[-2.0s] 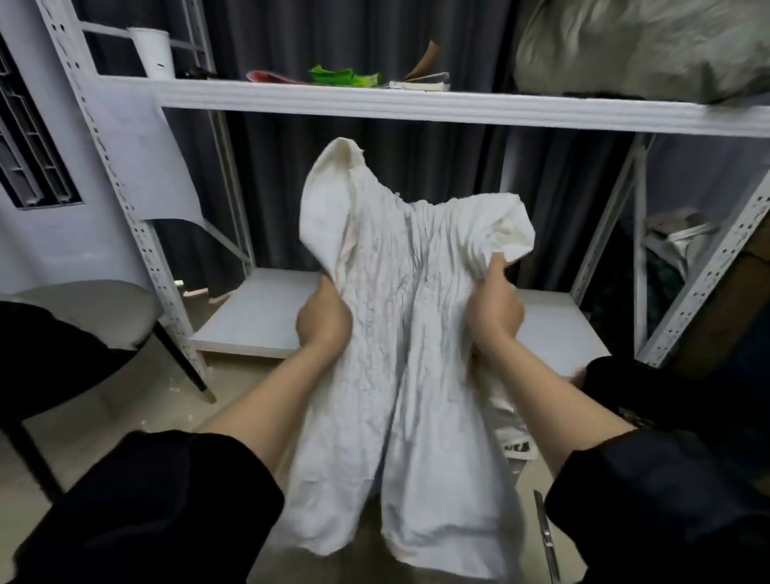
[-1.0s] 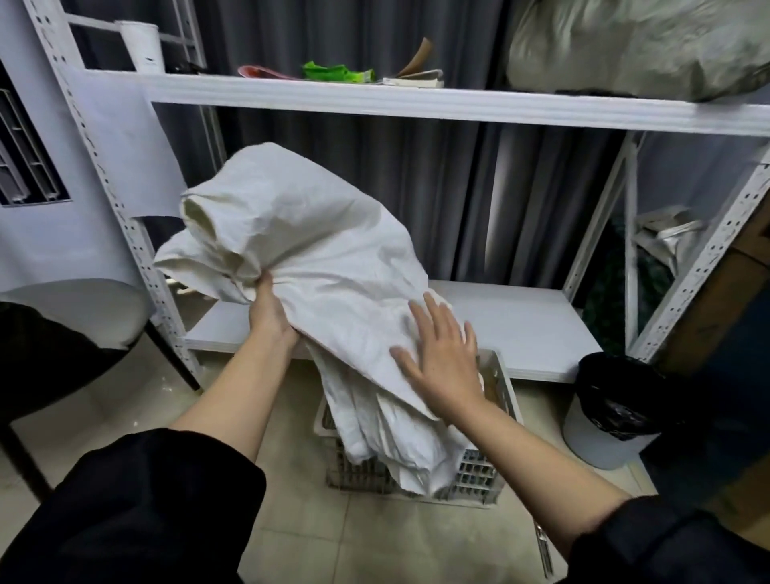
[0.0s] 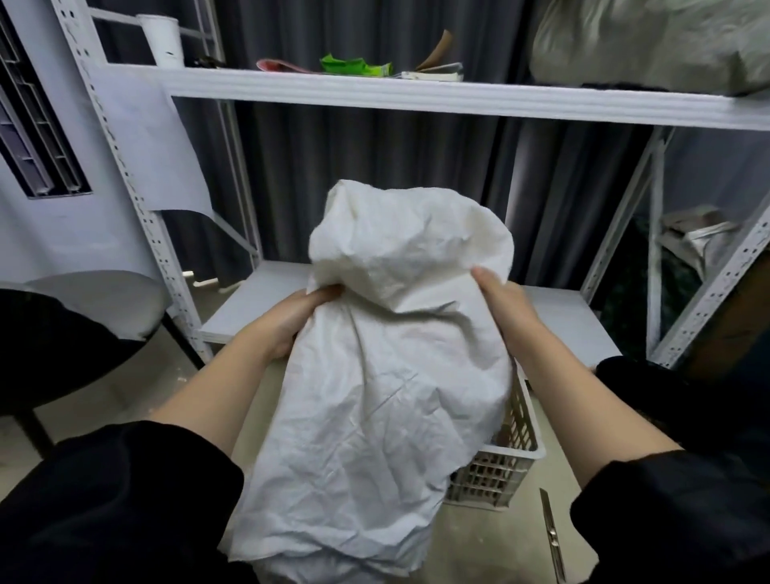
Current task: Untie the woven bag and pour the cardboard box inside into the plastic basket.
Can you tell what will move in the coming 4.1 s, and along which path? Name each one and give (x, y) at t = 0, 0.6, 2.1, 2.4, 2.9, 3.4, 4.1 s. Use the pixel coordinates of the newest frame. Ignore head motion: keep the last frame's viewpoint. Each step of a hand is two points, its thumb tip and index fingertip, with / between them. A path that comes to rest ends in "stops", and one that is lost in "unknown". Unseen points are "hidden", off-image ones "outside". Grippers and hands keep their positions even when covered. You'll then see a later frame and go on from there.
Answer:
white woven bag: (391, 367) (390, 386) (383, 385) (389, 391) (382, 381) (388, 393) (382, 390)
left hand: (346, 286)/(354, 293) (375, 290)/(382, 296) (332, 287)/(323, 307) (314, 316)/(284, 278) (341, 303)/(334, 259) (365, 345)/(355, 273) (344, 330)/(336, 320)
right hand: (474, 268)/(466, 275) (429, 247)/(445, 195) (444, 303)/(447, 288) (468, 300)/(492, 281) (463, 302)/(450, 278) (437, 357)/(443, 304) (448, 314)/(458, 315)

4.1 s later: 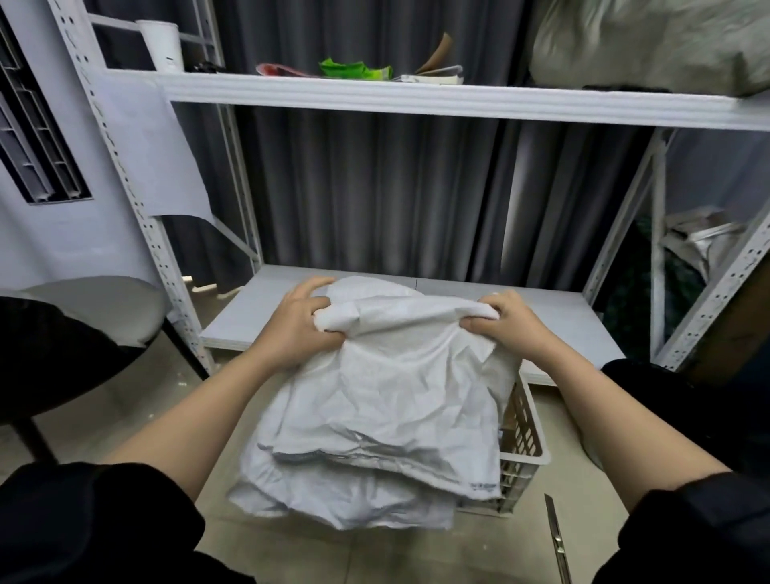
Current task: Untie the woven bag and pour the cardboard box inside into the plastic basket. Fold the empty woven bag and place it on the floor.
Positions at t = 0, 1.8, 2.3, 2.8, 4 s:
white woven bag: (385, 397) (302, 391) (293, 348) (212, 344) (250, 400)
left hand: (346, 336)/(338, 327) (273, 286)/(283, 291) (213, 317)/(253, 329) (176, 379)/(175, 354) (227, 417)/(226, 396)
right hand: (451, 319)/(461, 320) (388, 364)/(380, 331) (401, 307)/(393, 309) (265, 315)/(260, 316) (272, 367)/(273, 359)

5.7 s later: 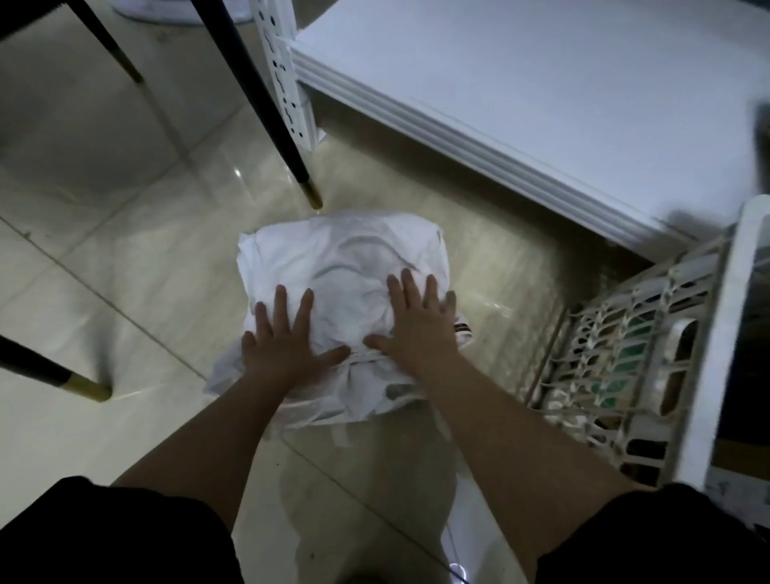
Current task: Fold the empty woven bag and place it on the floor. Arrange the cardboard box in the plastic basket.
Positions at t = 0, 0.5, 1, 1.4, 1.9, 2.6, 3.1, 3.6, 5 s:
white woven bag: (343, 315) (334, 321) (335, 290) (326, 275) (316, 274) stops
left hand: (350, 349)/(305, 287) (327, 402)/(291, 337) (331, 352)/(288, 290) (331, 286)/(321, 238) (703, 404)/(592, 413) unknown
right hand: (366, 334)/(393, 274) (379, 393)/(385, 312) (369, 355)/(377, 280) (363, 308)/(375, 247) unknown

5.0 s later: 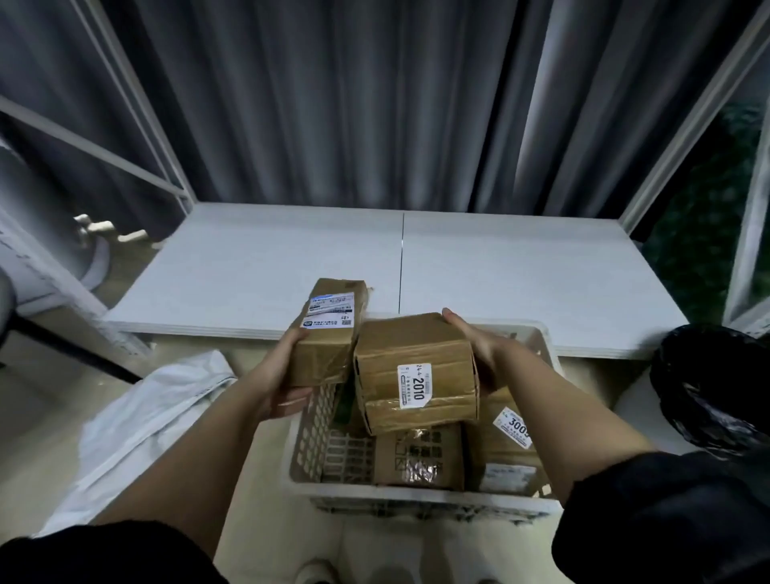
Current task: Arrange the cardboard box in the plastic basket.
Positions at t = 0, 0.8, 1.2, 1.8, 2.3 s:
cardboard box labeled 2010: (415, 371) (412, 363) (370, 357) (354, 369) (355, 372)
small narrow cardboard box with blue-white label: (327, 331) (338, 429) (343, 447) stops
left hand: (314, 329)/(316, 360) (310, 430)/(316, 450) (312, 377)/(322, 378) (331, 405)/(321, 426) (444, 422)/(452, 435)
right hand: (437, 310)/(446, 368) (430, 306)/(446, 334) (389, 339)/(402, 364) (412, 366)/(413, 370) (528, 439)/(540, 456)

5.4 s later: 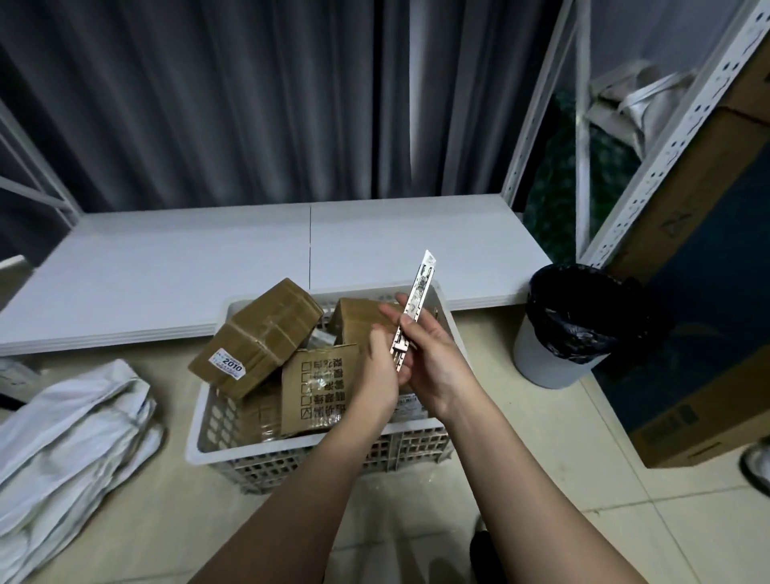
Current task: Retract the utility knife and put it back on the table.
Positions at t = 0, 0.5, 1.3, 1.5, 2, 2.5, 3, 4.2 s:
metal utility knife: (413, 307) (409, 321) (396, 321) (394, 319) (417, 311) (416, 307) (489, 262) (473, 266)
left hand: (382, 319)/(409, 351) (380, 333)/(407, 365) (377, 336)/(409, 341) (373, 335)/(393, 346) (413, 352)/(425, 356) (413, 339)/(430, 359) (482, 297)/(484, 300) (478, 294)/(487, 289)
right hand: (396, 316)/(389, 297) (391, 328)/(385, 308) (384, 338)/(391, 315) (380, 347)/(383, 316) (406, 323)/(399, 321) (410, 329)/(392, 329) (476, 287)/(479, 290) (478, 282)/(478, 281)

